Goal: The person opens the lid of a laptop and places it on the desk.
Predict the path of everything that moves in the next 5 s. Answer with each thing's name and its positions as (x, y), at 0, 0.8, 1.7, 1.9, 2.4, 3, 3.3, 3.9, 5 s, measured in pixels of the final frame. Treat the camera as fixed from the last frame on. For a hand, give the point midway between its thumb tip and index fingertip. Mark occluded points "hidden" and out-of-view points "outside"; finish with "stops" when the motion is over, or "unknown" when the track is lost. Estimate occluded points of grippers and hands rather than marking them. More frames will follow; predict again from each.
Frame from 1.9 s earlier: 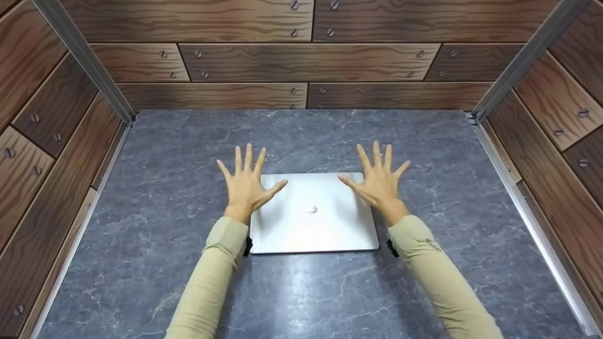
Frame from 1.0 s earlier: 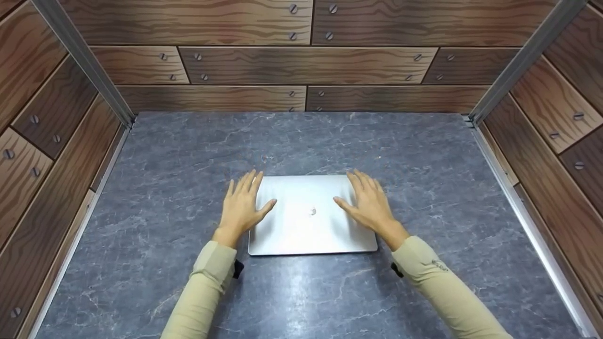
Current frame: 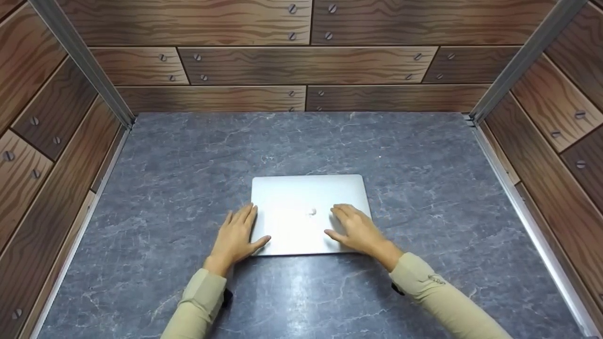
left hand: (273, 225) (267, 239) (267, 239) unknown
right hand: (336, 223) (335, 240) (336, 240) (336, 240) (336, 239) (337, 239) (338, 239) (337, 237) (339, 229)

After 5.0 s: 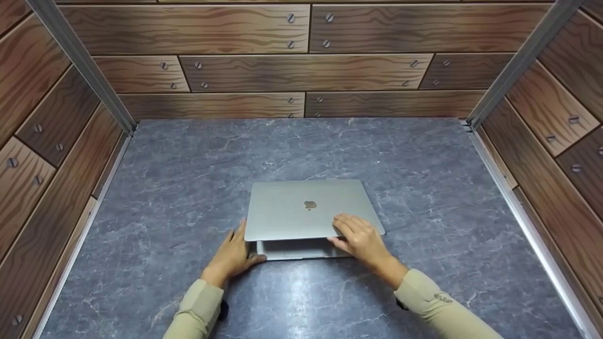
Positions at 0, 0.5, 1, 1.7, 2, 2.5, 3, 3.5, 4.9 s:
right hand: (338, 233) (339, 229) (339, 226) (339, 213) (340, 209) (339, 202) (339, 196) (342, 203) (341, 209)

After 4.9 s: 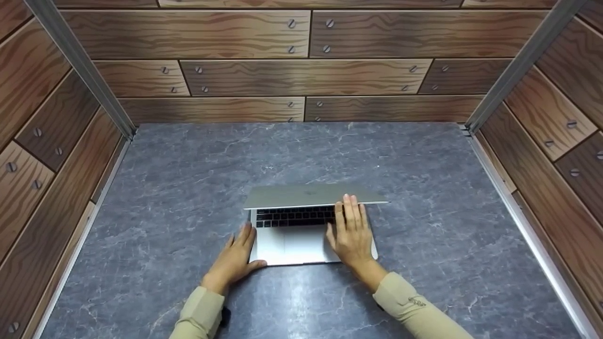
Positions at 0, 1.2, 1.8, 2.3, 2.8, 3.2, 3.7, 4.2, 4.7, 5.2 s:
silver laptop: (311, 222) (311, 221) (311, 218) (311, 213) (311, 210) (311, 207) (311, 205) (312, 202) stops
right hand: (341, 214) (340, 197) (341, 190) (342, 179) (343, 173) (342, 165) (341, 160) (340, 155) (339, 151) (337, 144)

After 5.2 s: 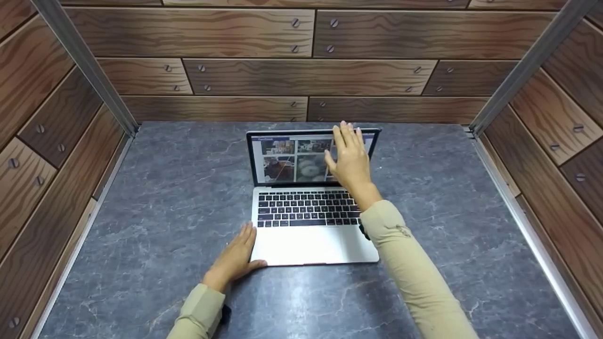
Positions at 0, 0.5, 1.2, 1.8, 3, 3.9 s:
right hand: (339, 144) (338, 139) (335, 136) stops

